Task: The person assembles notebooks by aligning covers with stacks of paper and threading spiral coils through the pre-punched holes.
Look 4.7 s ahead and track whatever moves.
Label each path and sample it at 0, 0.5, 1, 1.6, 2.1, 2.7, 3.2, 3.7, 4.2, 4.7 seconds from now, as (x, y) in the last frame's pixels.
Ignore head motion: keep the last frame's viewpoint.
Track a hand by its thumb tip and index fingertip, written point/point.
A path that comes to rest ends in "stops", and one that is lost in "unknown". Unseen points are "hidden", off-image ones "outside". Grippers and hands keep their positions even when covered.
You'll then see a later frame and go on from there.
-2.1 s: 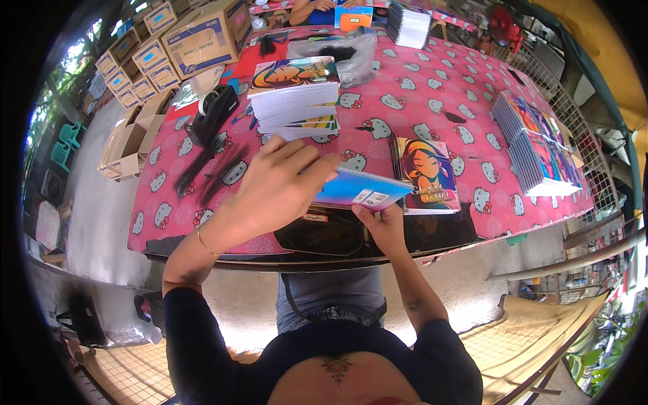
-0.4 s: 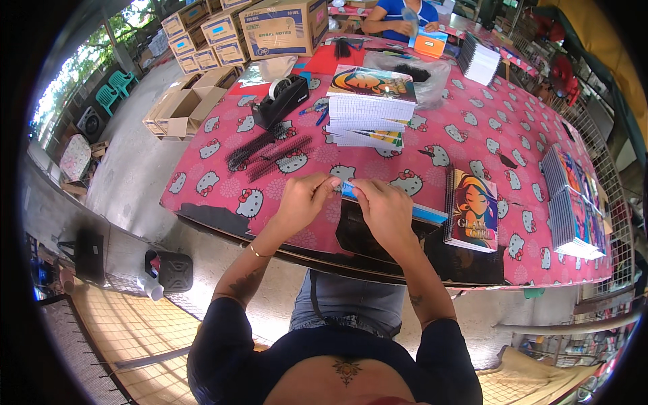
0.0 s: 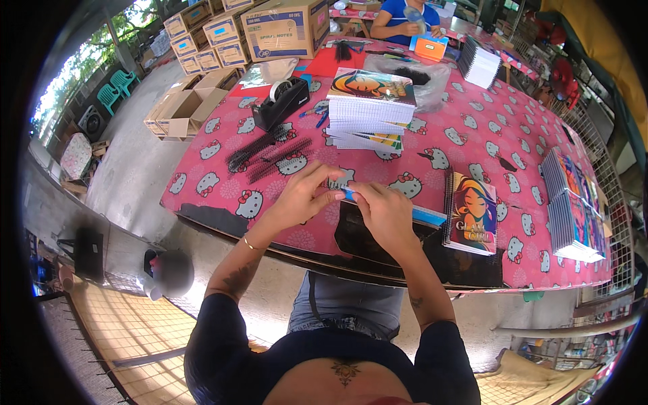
illustrated notebook with blue back cover: (391, 206) (392, 206) (393, 205) (392, 205) (391, 210) (405, 216) (387, 213) (376, 212) stops
black spiral coil: (316, 182) (319, 185) (320, 184) (332, 185) (337, 190) (346, 195) (342, 195) (350, 197) (360, 199) (366, 200)
left hand: (342, 191)/(337, 181) (346, 195)/(342, 174) (346, 196)/(346, 174) (364, 215)/(347, 171) (361, 218)/(342, 175) (358, 239)/(359, 199) (366, 257)/(376, 222) (384, 245)/(395, 202) (389, 254)/(405, 215) (410, 225)/(408, 212)
right hand: (356, 197)/(355, 188) (366, 199)/(364, 192) (366, 199)/(363, 192) (386, 211)/(382, 196) (373, 220)/(373, 197) (391, 225)/(405, 192) (397, 221)/(400, 211) (402, 231)/(398, 219) (400, 232)/(397, 218) (421, 228)/(417, 217)

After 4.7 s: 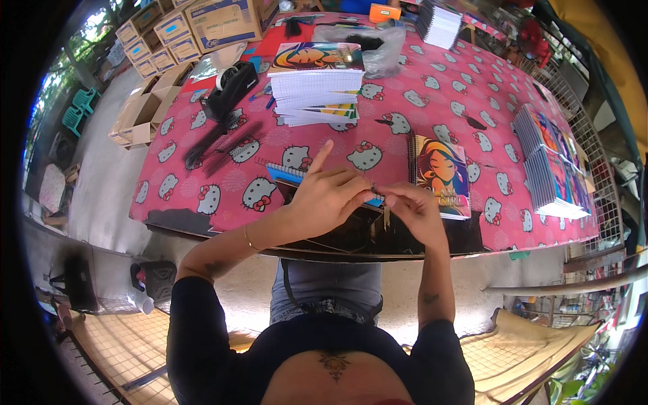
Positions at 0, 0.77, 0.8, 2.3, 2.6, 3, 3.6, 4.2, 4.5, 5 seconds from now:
illustrated notebook with blue back cover: (324, 187) (471, 155) (467, 159) (444, 175) stops
illustrated notebook with blue back cover: (317, 58) (317, 58) (317, 58) (374, 178) (346, 188) (332, 187) (329, 186) (332, 188) (331, 184) (342, 181)
left hand: (369, 198)/(365, 184) (371, 122)/(377, 95) (352, 87)/(355, 65) (353, 162)/(363, 142) (342, 195)/(357, 161) (297, 180)/(273, 148) (345, 202)/(350, 175) (291, 194)/(281, 166) (253, 139)/(247, 130) (268, 156)/(268, 146)
right hand: (383, 199)/(378, 188) (472, 188)/(486, 170) (480, 179)/(490, 164) (374, 204)/(378, 193) (362, 209)/(378, 180) (367, 209)/(398, 177) (365, 209)/(368, 186) (359, 202)/(392, 171) (307, 190)/(314, 160) (304, 170)/(305, 164)

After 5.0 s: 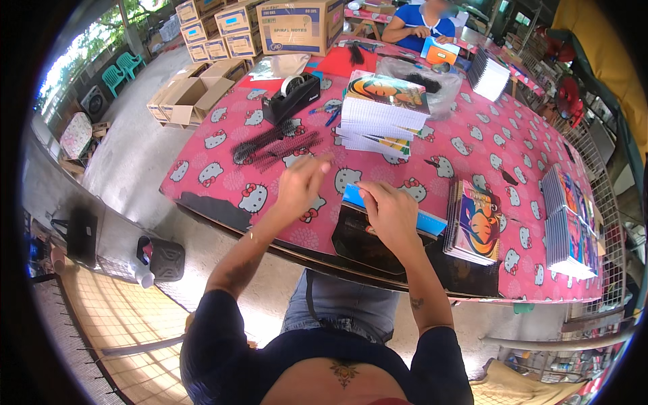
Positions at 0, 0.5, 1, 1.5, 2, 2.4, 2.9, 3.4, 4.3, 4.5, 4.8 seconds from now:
illustrated notebook with blue back cover: (395, 211) (394, 211) (396, 212) (396, 213) (396, 217) (394, 217) (385, 216) (373, 215) (368, 209) (371, 210) (374, 212)
black spiral coil: (312, 165) (319, 181) (332, 183) (344, 186) (348, 192) (350, 195) (359, 199) (352, 199) (369, 200) (375, 201) (375, 203)
left hand: (327, 171)/(328, 162) (338, 194)/(341, 179) (364, 213)/(354, 172) (363, 220)/(352, 176) (368, 225)/(361, 181) (379, 238)/(378, 189) (379, 242)/(384, 199) (386, 242)/(399, 202) (401, 267)/(412, 221) (410, 265)/(416, 218) (414, 230)/(414, 221)
right hand: (363, 193)/(364, 188) (363, 196)/(361, 188) (375, 203)/(375, 196) (393, 216)/(392, 204) (394, 217)/(391, 204) (396, 220)/(397, 203) (408, 225)/(414, 218) (406, 231)/(410, 216) (405, 237)/(404, 224) (408, 237)/(409, 220) (426, 234)/(424, 226)

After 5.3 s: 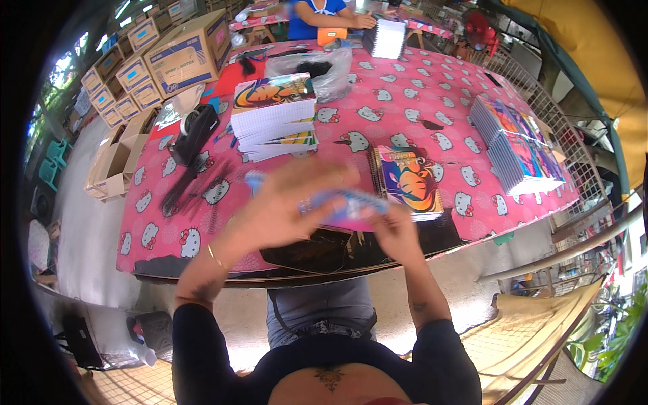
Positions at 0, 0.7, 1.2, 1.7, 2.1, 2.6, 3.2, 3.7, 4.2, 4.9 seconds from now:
illustrated notebook with blue back cover: (324, 202) (401, 177) (405, 182) stops
illustrated notebook with blue back cover: (273, 92) (268, 90) (283, 125) (345, 203) (312, 218) (308, 202) (307, 202) (307, 202) (311, 203) (317, 206)
left hand: (321, 179)/(332, 158) (252, 97)/(253, 87) (244, 115)/(244, 104) (320, 186)/(332, 169) (303, 220)/(309, 191) (218, 178)/(207, 166) (251, 211)/(249, 198) (258, 213)/(256, 195) (282, 216)/(249, 184) (293, 219)/(275, 175)
right hand: (369, 216)/(367, 196) (403, 187)/(413, 165) (401, 146)/(406, 146) (353, 225)/(356, 214) (335, 236)/(345, 209) (348, 206)/(367, 176) (271, 201)/(272, 196) (275, 206)/(271, 198) (285, 209)/(280, 198) (309, 213)/(300, 196)

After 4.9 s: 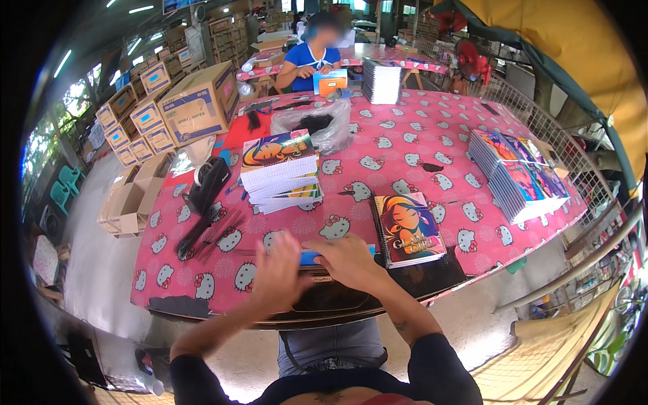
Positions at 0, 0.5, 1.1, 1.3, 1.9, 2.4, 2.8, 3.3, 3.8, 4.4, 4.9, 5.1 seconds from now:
illustrated notebook with blue back cover: (322, 255) (322, 257) (299, 254) (298, 255) (294, 254) (296, 253) (299, 254) (412, 207) (411, 227) stops
illustrated notebook with blue back cover: (277, 150) (277, 150) (277, 150) (277, 150) (277, 150) (277, 150) (277, 150) (277, 150) (279, 146) (339, 238) (321, 252) (325, 254)
left hand: (302, 267)/(283, 227) (316, 278)/(302, 241) (320, 274)/(311, 232) (325, 267)/(314, 224) (339, 281)/(333, 243) (329, 256)/(327, 246) (329, 259)/(327, 251) (286, 170)/(289, 156) (262, 163)/(266, 150) (308, 228)/(315, 216) (265, 255)/(264, 241) (227, 226)/(223, 220)
right hand: (316, 261)/(306, 246) (342, 264)/(347, 229) (329, 260)/(332, 242) (333, 262)/(330, 253) (331, 262)/(331, 256) (347, 253)/(341, 244) (342, 252)/(341, 243) (429, 217)/(435, 203) (426, 226)/(442, 204) (342, 260)/(343, 247) (342, 263)/(350, 243) (347, 262)/(355, 242)

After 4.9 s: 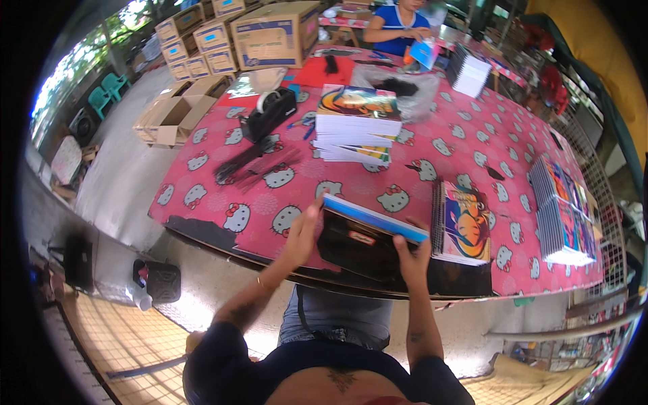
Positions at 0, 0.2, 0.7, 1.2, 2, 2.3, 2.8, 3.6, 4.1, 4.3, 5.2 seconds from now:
illustrated notebook with blue back cover: (375, 219) (378, 222) (379, 222) (380, 219) (383, 220) (381, 222) (378, 223) (376, 224) (360, 218) (354, 219) (352, 216)
black spiral coil: hidden hidden hidden (301, 203) (313, 199) (309, 199) (322, 202) (346, 209) (331, 204) (332, 204) (352, 210)
left hand: (316, 204)/(318, 188) (277, 161)/(274, 154) (280, 167)/(276, 162) (316, 207)/(318, 194) (351, 212)/(344, 171) (352, 243)/(332, 202) (348, 233)/(344, 185) (367, 238)/(376, 195) (367, 262)/(382, 222) (367, 270)/(381, 233) (389, 239)/(392, 216)
right hand: (394, 237)/(407, 219) (400, 238)/(412, 220) (413, 229)/(435, 200) (338, 208)/(342, 204) (359, 212)/(359, 206) (358, 214)/(357, 203) (379, 225)/(374, 210) (397, 237)/(412, 215) (387, 232)/(401, 215) (386, 236)/(384, 227) (405, 235)/(402, 224)

